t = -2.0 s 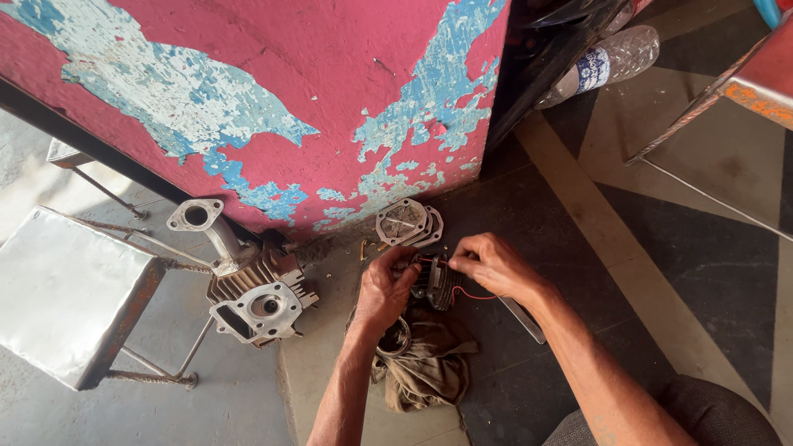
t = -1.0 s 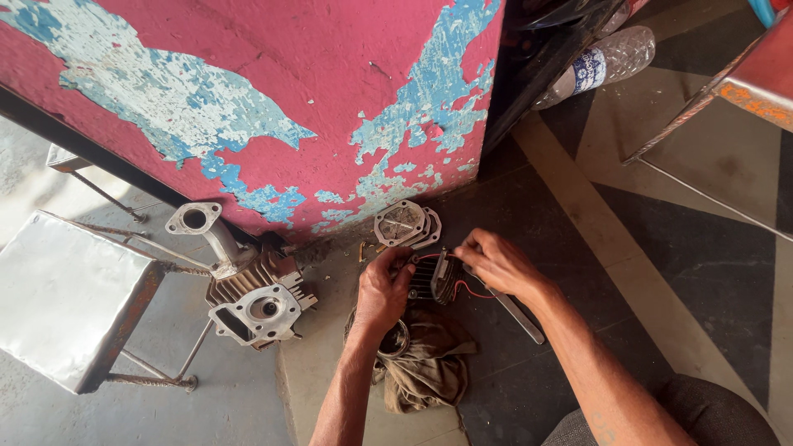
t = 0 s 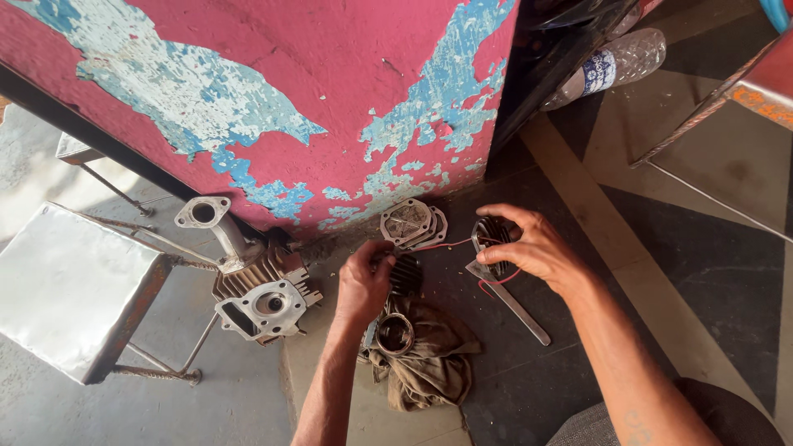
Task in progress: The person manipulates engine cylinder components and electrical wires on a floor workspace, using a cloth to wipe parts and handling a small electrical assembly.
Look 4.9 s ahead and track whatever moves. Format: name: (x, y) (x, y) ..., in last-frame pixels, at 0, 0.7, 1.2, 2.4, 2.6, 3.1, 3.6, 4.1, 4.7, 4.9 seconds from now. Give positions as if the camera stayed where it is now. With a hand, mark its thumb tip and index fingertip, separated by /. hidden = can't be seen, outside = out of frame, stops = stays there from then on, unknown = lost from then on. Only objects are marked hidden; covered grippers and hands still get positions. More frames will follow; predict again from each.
thin red wire: (451, 244) (450, 276) (437, 266) (474, 307) (440, 318) (448, 320) (466, 325) (466, 325) (451, 312) (457, 325)
round finned engine cover: (494, 245) (489, 264) hidden (466, 269) (438, 285) (447, 282) (509, 266) (519, 266) stops
dark finned metal cover: (405, 275) (405, 275) (405, 275) (410, 300) (399, 321) (401, 323) (385, 311) (350, 320) (364, 311) (398, 297)
left hand: (388, 255)/(387, 246) (400, 251)/(398, 237) (415, 261)/(413, 241) (405, 260)/(406, 259) (409, 265)/(413, 259) (416, 273)/(415, 262) (388, 269)/(385, 259) (366, 278)/(364, 268) (383, 274)/(376, 265) (412, 264)/(404, 254)
right hand: (483, 262)/(480, 216) (495, 287)/(481, 238) (443, 273)/(447, 269) (478, 299)/(466, 242) (441, 313)/(439, 253) (441, 303)/(445, 251) (516, 290)/(505, 239) (519, 251)/(510, 240) (480, 271)/(476, 264) (475, 273)/(473, 267)

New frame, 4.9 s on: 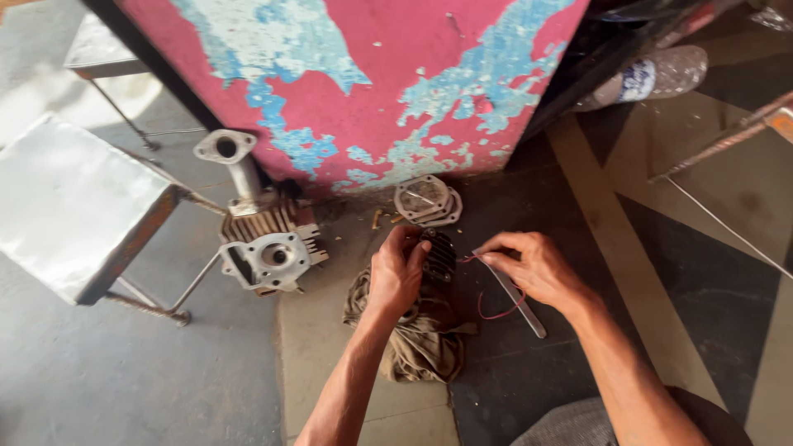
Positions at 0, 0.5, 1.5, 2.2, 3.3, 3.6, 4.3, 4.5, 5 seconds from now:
thin red wire: (483, 297) (488, 288) (479, 237) (467, 253) (493, 296) (489, 295) (496, 280) (499, 283) (511, 303)
dark finned metal cover: (436, 256) (446, 249) (446, 248) (446, 249) (468, 243) (464, 243) (494, 249) (502, 247) (511, 251)
left hand: (425, 241)/(417, 230) (438, 239)/(427, 231) (438, 237)/(426, 236) (434, 235)/(420, 230) (456, 252)/(455, 239) (451, 252)/(455, 241) (434, 239)/(435, 229) (434, 239)/(433, 229) (447, 223)/(432, 202)
right hand: (487, 259)/(484, 253) (465, 255)/(478, 253) (470, 245)/(479, 259) (456, 263)/(462, 261) (474, 252)/(472, 251) (475, 260)/(474, 247) (496, 256)/(495, 224) (510, 254)/(512, 226) (486, 244)/(483, 233)

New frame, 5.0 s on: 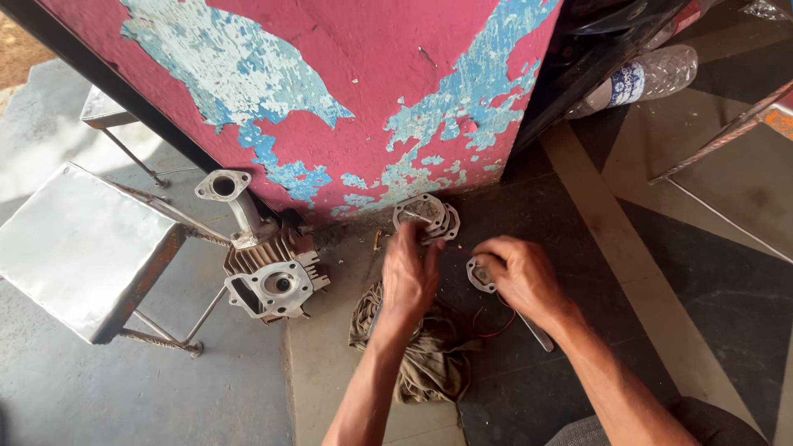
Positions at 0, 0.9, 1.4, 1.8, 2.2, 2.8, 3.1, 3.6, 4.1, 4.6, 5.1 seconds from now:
thin red wire: (488, 325) (471, 243) (468, 247) (464, 253) (484, 320) (470, 249) (466, 241) (477, 230) (459, 242) (463, 247) (463, 251)
silver valve cover plate: (419, 216) (448, 248) (458, 254) (464, 251) (462, 265) (494, 289) (494, 297) stops
silver valve cover plate: (435, 223) (435, 223) (435, 223) (435, 223) (435, 223) (435, 223) (435, 223) (435, 222) (440, 248) (451, 254) (458, 265)
left hand: (439, 241)/(422, 221) (431, 259)/(430, 253) (450, 265)/(444, 255) (456, 262)/(453, 255) (447, 251)/(443, 251) (454, 242)/(447, 242) (450, 235)/(426, 211) (441, 233)/(430, 206) (443, 244)/(453, 248) (456, 247)/(451, 235) (455, 240)/(456, 243)
right hand: (479, 260)/(476, 249) (481, 247)/(484, 248) (474, 251)/(481, 252) (468, 253)/(468, 252) (469, 255)/(464, 258) (481, 265)/(480, 246) (480, 252)/(474, 248) (484, 238)/(485, 244) (469, 249)/(473, 252) (470, 251)/(473, 253) (463, 262)/(471, 236)

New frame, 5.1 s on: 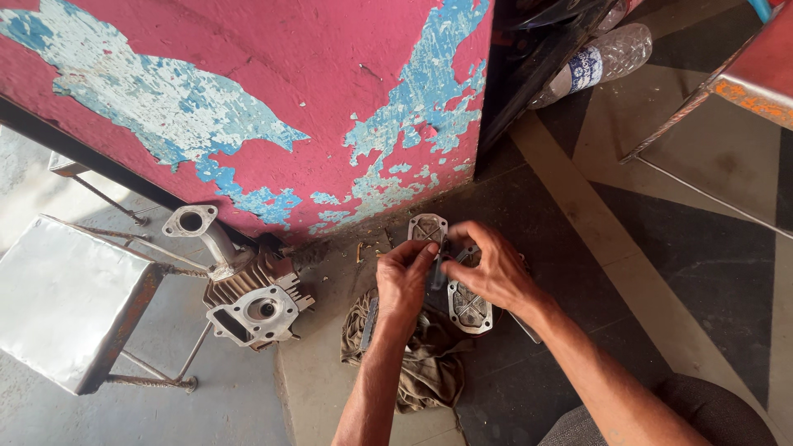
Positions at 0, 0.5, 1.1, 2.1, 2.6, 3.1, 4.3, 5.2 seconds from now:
thin red wire: (442, 256) (452, 257) (474, 268) (444, 254) (442, 255) (457, 263) (509, 261) (490, 257)
round finned engine cover: (519, 270) (519, 270) (519, 270) (519, 270) hidden hidden (495, 277) (468, 270)
dark finned metal cover: (468, 259) hidden hidden hidden hidden hidden (466, 285) (447, 275)
silver valve cover plate: (470, 306) (470, 306) (470, 306) (470, 306) (470, 306) (470, 306) (445, 278) (434, 286)
silver valve cover plate: (439, 271) (445, 282) (455, 264) (441, 282) (441, 282) (455, 282) (429, 278) (424, 284)
silver valve cover plate: (428, 233) (428, 233) (428, 242) (432, 258) (444, 251) (444, 258) (396, 270) (387, 274)
left hand: (434, 246)/(436, 249) (446, 250)/(446, 247) (428, 245)/(426, 221) (430, 266)/(438, 234) (444, 259)/(443, 239) (429, 249)/(429, 250) (373, 220)/(370, 221) (375, 228)/(376, 232)
right hand: (443, 269)/(449, 241) (455, 269)/(454, 257) (464, 244)/(459, 238) (447, 257)/(448, 252) (450, 255)/(448, 251) (465, 248)/(465, 236) (543, 234)/(537, 227) (506, 232)/(496, 230)

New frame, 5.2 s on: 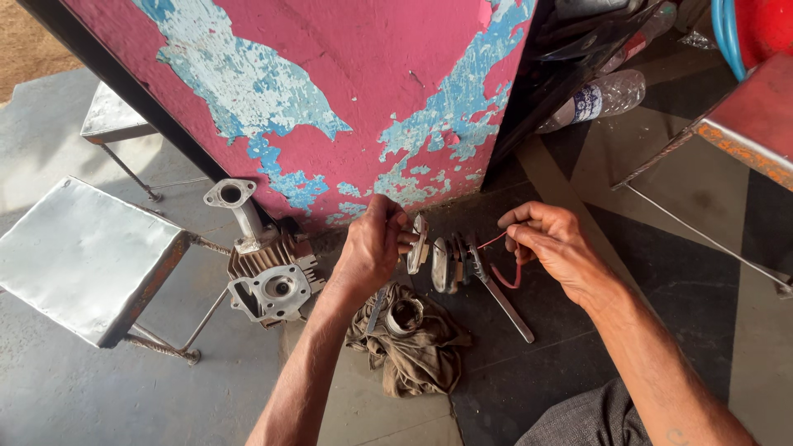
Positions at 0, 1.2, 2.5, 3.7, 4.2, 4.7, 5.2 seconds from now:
thin red wire: (498, 248) (511, 245) (517, 252) (470, 245) (466, 248) (468, 250) (453, 245)
round finned engine cover: (476, 260) (485, 270) (487, 274) (478, 276) (475, 272) (478, 283) (473, 284)
dark finned metal cover: (460, 260) (468, 264) (472, 266) (462, 285) (457, 287) (455, 287) (449, 285)
silver valve cover plate: (450, 266) (456, 270) (458, 272) (447, 286) (440, 298) (440, 294) hidden
silver valve cover plate: (418, 244) (430, 263) (444, 254) hidden hidden hidden hidden
left hand: (400, 213)/(399, 218) (401, 229)/(405, 236) (426, 216)/(429, 222) (459, 251)/(464, 246) (462, 259)/(457, 255) (461, 256)/(461, 250) (452, 236)/(442, 237)
right hand: (512, 228)/(503, 227) (523, 228)/(511, 230) (536, 240)/(523, 242) (479, 231)/(469, 237) (477, 232)/(474, 241) (469, 239)/(469, 244) (465, 248)/(462, 256)

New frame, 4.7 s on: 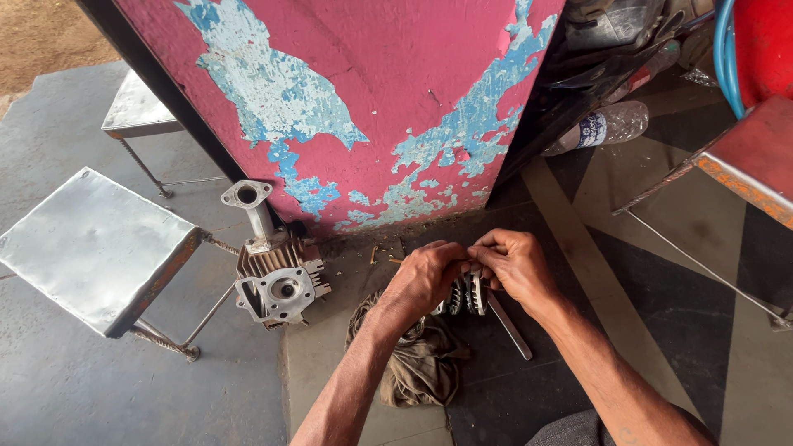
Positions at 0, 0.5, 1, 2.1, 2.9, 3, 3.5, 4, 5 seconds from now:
thin red wire: (471, 260) (457, 254) (471, 254) (442, 272) (454, 266) (453, 262) (458, 268) (464, 274) (462, 275)
round finned engine cover: (478, 292) (474, 293) (473, 283) (460, 289) (471, 265) (471, 268) (474, 285) stops
dark finned metal cover: (457, 295) (452, 293) (446, 283) (431, 299) (454, 304) (455, 309) stops
silver valve cover plate: hidden hidden (427, 275) (431, 279) (435, 291) (438, 294) stops
left hand: (465, 265)/(465, 259) (457, 245)/(447, 245) (430, 253)/(424, 253) (455, 249)/(431, 258) (436, 253)/(438, 256) (439, 252)/(439, 256) (453, 254)/(448, 252) (469, 266)/(460, 259) (462, 251)/(451, 262)
right hand: (473, 250)/(471, 255) (469, 258)/(465, 265) (494, 256)/(496, 254) (448, 266)/(440, 260) (465, 268)/(460, 259) (461, 273)/(456, 262) (469, 265)/(463, 253) (471, 254)/(468, 249) (468, 263)/(462, 266)

